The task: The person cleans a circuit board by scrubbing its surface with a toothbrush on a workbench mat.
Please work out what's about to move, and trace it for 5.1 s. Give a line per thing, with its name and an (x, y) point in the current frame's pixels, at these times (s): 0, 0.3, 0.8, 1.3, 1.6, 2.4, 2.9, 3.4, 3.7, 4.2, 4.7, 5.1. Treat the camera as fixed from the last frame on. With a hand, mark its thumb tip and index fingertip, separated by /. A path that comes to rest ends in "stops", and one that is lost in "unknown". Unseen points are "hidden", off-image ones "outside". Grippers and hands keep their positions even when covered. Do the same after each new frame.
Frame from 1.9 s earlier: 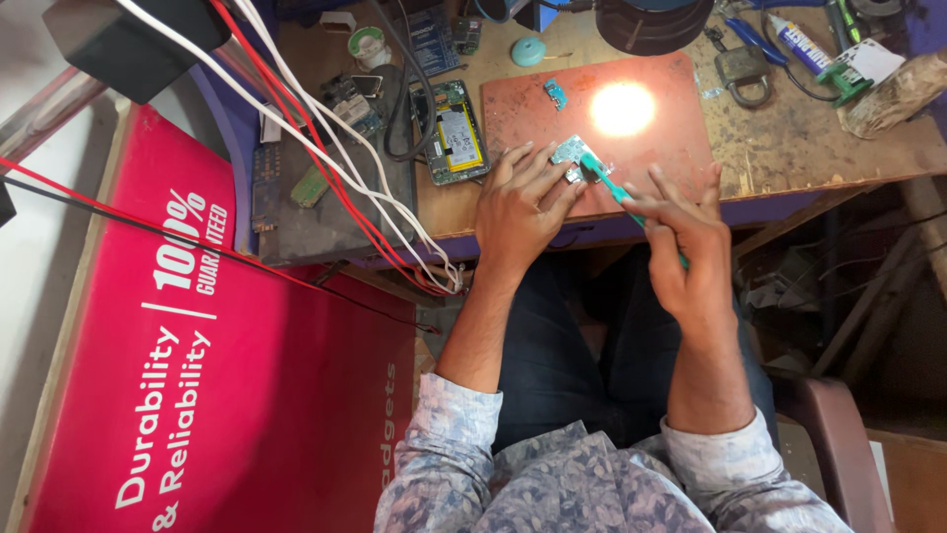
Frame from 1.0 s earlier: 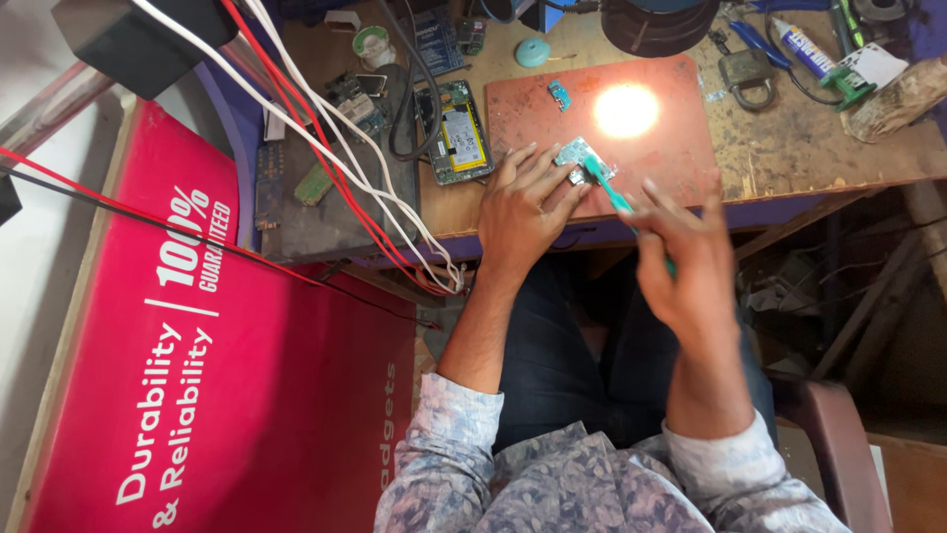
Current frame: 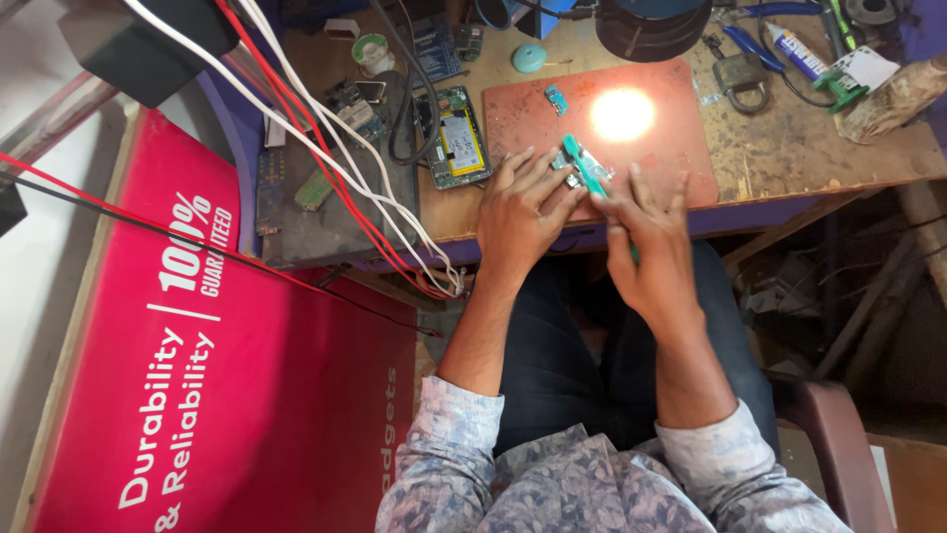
teal toothbrush: (604, 200) (622, 214) (635, 224) (656, 228) (623, 190) (652, 225) (647, 224) (678, 223) (653, 225) (652, 225) (655, 198) (636, 199)
left hand: (581, 190)/(566, 167) (580, 194)/(566, 168) (581, 197)/(567, 171) (583, 196)/(568, 172) (581, 194)/(567, 169) (582, 196)/(568, 171) (584, 194)/(569, 170) (585, 196)/(566, 169) (591, 197)/(549, 136) (589, 193)/(558, 149) stops
right hand: (617, 220)/(598, 198) (639, 226)/(614, 210) (657, 235)/(628, 221) (686, 234)/(652, 222) (644, 209)/(619, 188) (670, 233)/(644, 224) (679, 229)/(641, 217) (705, 233)/(672, 213) (680, 234)/(644, 221) (671, 230)/(638, 216) (658, 208)/(657, 184) (627, 222)/(631, 195)

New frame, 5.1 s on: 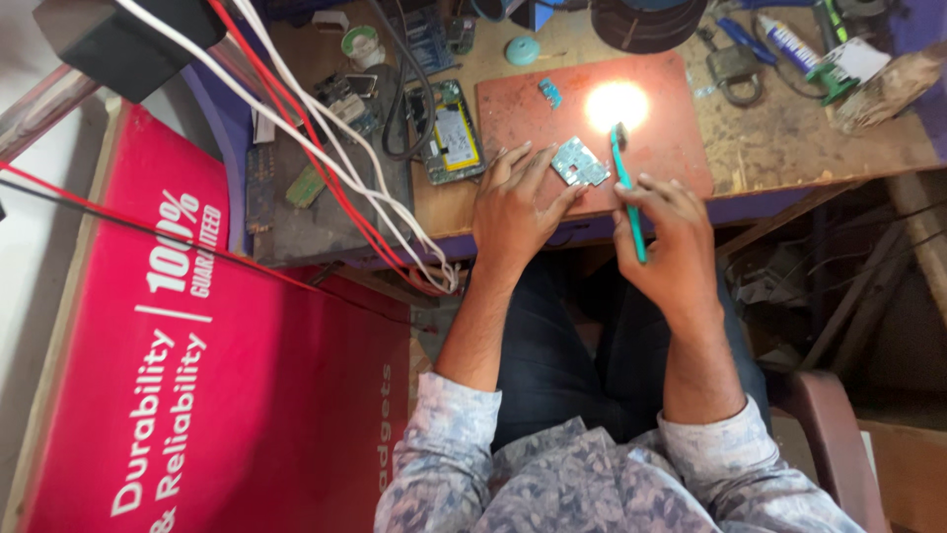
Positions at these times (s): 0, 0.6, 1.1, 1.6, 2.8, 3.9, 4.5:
teal toothbrush: (629, 194) (626, 195) (625, 190) (622, 177) (630, 170) (630, 192) (615, 199)
left hand: (582, 189)/(552, 147) (583, 190)/(554, 146) (584, 188)/(554, 144) (579, 186)/(560, 156) (581, 183)/(557, 142) (581, 186)/(551, 141) (514, 511)/(669, 433)
right hand: (621, 216)/(624, 189) (620, 220)/(621, 189) (621, 217)/(620, 188) (615, 209)/(615, 175) (622, 208)/(637, 154) (648, 209)/(625, 183) (638, 213)/(620, 187)

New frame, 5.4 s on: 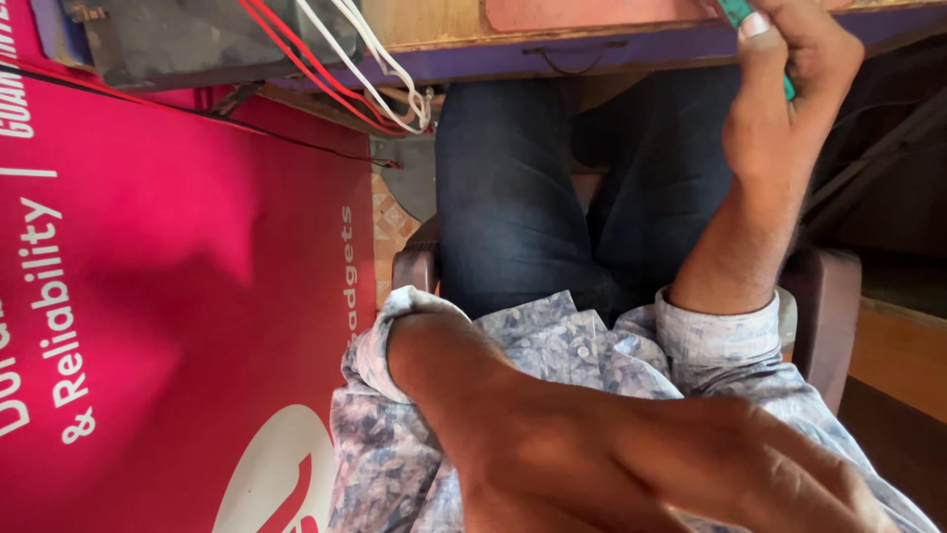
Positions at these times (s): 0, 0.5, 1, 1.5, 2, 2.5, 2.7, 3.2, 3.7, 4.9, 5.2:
teal toothbrush: (737, 12) (737, 12) (738, 5) outside outside (756, 11) (795, 13) (813, 51) (770, 28) (849, 48) (697, 8)
left hand: outside outside outside (659, 43)/outside (652, 12)/outside (645, 22)/outside (626, 6)/outside outside outside outside outside
right hand: (758, 24)/(731, 7) (762, 16)/(733, 14) (727, 33)/outside (744, 13)/outside (702, 13)/outside (701, 38)/(712, 3) (704, 47)/outside (697, 52)/outside (687, 42)/outside (724, 38)/outside (661, 21)/outside

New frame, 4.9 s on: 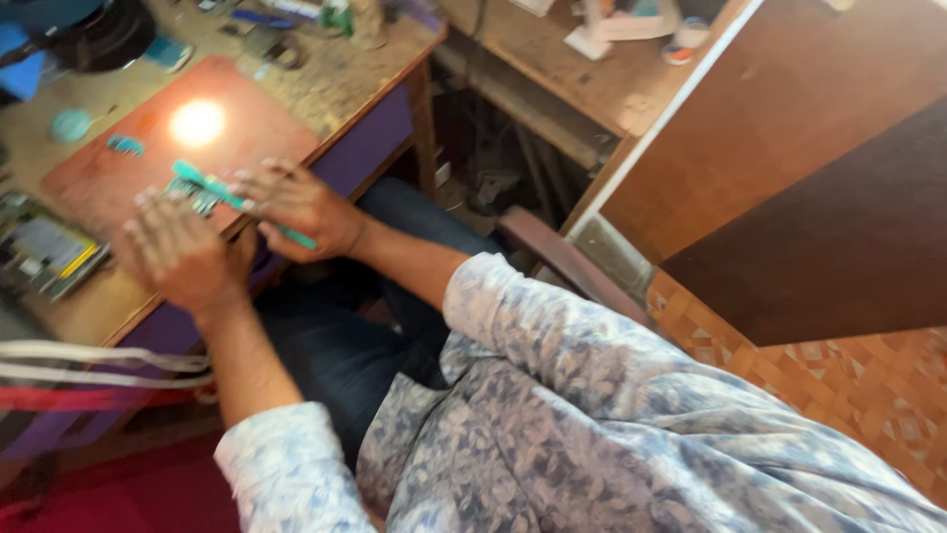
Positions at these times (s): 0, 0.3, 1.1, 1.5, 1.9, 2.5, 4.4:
teal toothbrush: (244, 206) (185, 244) (142, 268) (127, 240) (77, 183) stops
light blue-green phone circuit board: (192, 197) (178, 208) (139, 207) (137, 208) (135, 187) stops
left hand: (222, 215)/(169, 201) (215, 221)/(152, 209) (186, 223)/(109, 210) (192, 220)/(105, 209) (222, 228)/(81, 205) (240, 234)/(62, 176) unknown
right hand: (255, 227)/(230, 202) (232, 243)/(205, 226) (191, 249)/(178, 245) (175, 228)/(156, 213) (141, 202)/(127, 136) (133, 172)/(112, 103) unknown

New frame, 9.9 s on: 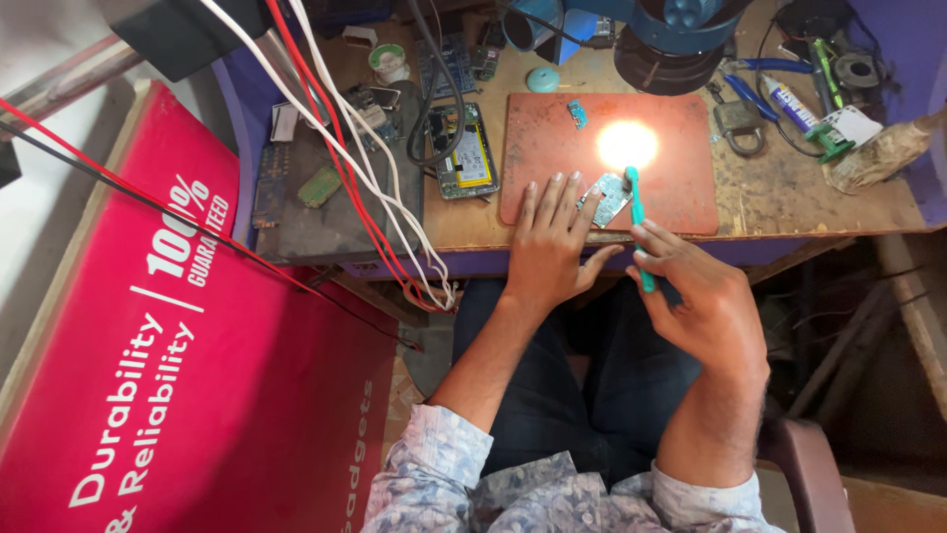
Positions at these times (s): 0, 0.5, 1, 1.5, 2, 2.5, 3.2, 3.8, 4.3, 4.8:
teal toothbrush: (641, 230) (619, 225) (627, 216) (723, 169) (717, 159) stops
light blue-green phone circuit board: (607, 200) (611, 201) (607, 201) (601, 202) (596, 197) (594, 196) (607, 203) (778, 186) (718, 97) hidden
left hand: (616, 249)/(592, 188) (606, 251)/(592, 192) (605, 252)/(592, 192) (600, 226)/(589, 198) (602, 222)/(583, 193) (598, 220)/(584, 193) (608, 220)/(594, 190) (612, 225)/(602, 192) (608, 231)/(598, 199) (608, 233)/(597, 200)
right hand: (636, 271)/(640, 256) (625, 275)/(621, 256) (623, 264)/(613, 241) (734, 215)/(740, 194) (697, 218)/(737, 180) (685, 219)/(711, 182) (643, 239)/(653, 194) (780, 198)/(786, 192) (743, 105)/(750, 99) unknown

